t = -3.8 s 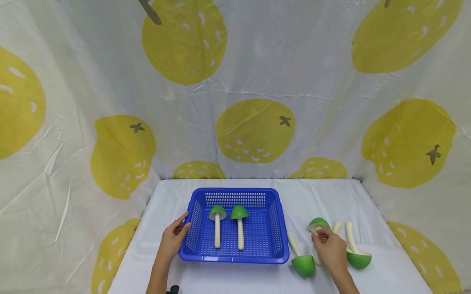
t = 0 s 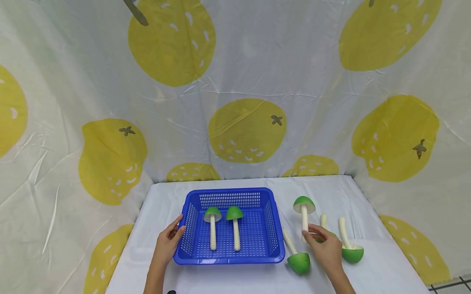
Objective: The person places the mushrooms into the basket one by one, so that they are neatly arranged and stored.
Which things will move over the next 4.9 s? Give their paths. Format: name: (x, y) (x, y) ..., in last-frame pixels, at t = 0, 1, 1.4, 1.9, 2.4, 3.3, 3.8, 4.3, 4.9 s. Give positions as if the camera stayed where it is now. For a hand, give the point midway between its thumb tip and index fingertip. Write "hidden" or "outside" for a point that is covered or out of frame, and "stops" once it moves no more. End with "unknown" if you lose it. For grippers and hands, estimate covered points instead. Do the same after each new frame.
green-capped toy mushroom: (305, 215) (297, 208) (291, 207) (280, 206) (270, 209) (260, 209) (255, 212) (251, 215) (252, 217)
right hand: (311, 230) (303, 222) (297, 219) (285, 219) (276, 221) (265, 221) (260, 223) (258, 226) (259, 229)

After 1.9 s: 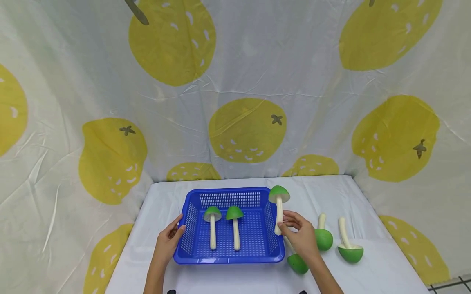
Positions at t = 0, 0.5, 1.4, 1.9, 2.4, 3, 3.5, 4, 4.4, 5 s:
green-capped toy mushroom: (280, 206) (270, 209) (260, 209) (255, 211) (251, 214) (252, 217) (254, 219) stops
right hand: (285, 218) (276, 221) (265, 220) (260, 223) (257, 226) (259, 229) (263, 229) (263, 221) (269, 214) (280, 212)

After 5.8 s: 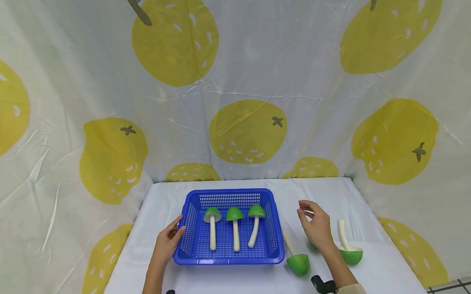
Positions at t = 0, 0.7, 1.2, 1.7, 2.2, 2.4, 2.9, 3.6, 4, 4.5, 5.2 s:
green-capped toy mushroom: (347, 247) (347, 247) (347, 247) (347, 247) (347, 247) (347, 247) (346, 245) (346, 245) (347, 238) (341, 230) (327, 222)
right hand: (305, 207) (322, 208) (331, 212) (339, 216) (345, 222) (346, 225) (348, 230) (351, 236) (351, 230) (345, 221) (333, 212)

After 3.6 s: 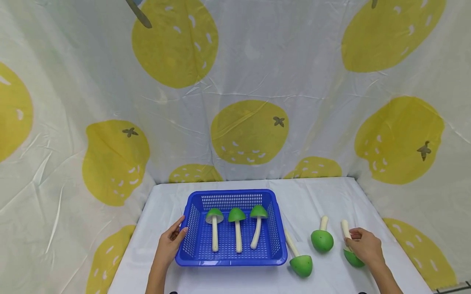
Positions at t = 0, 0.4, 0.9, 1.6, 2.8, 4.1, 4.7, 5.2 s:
green-capped toy mushroom: (350, 247) (350, 240) (344, 232) (329, 224) (296, 209) (267, 204) (256, 210) (244, 216)
right hand: (355, 236) (355, 231) (349, 222) (336, 213) (303, 197) (273, 193) (260, 199) (248, 205)

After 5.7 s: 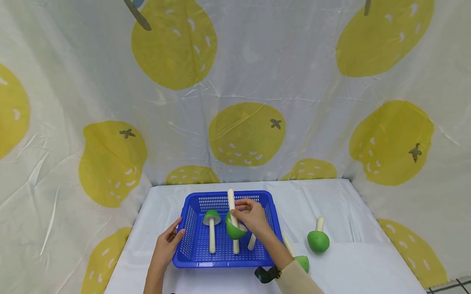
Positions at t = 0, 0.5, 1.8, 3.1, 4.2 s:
green-capped toy mushroom: (234, 220) (225, 222) (212, 230) (204, 238) (202, 242)
right hand: (237, 209) (229, 212) (215, 220) (206, 229) (206, 234)

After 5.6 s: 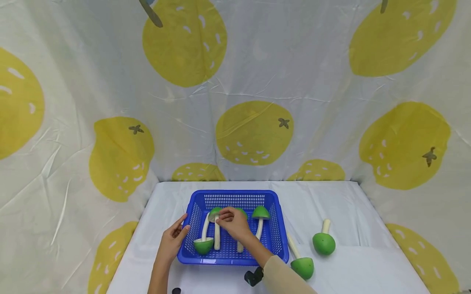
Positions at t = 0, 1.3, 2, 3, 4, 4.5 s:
right hand: (223, 219) (252, 217) (278, 206) (306, 208) (324, 219) (328, 224)

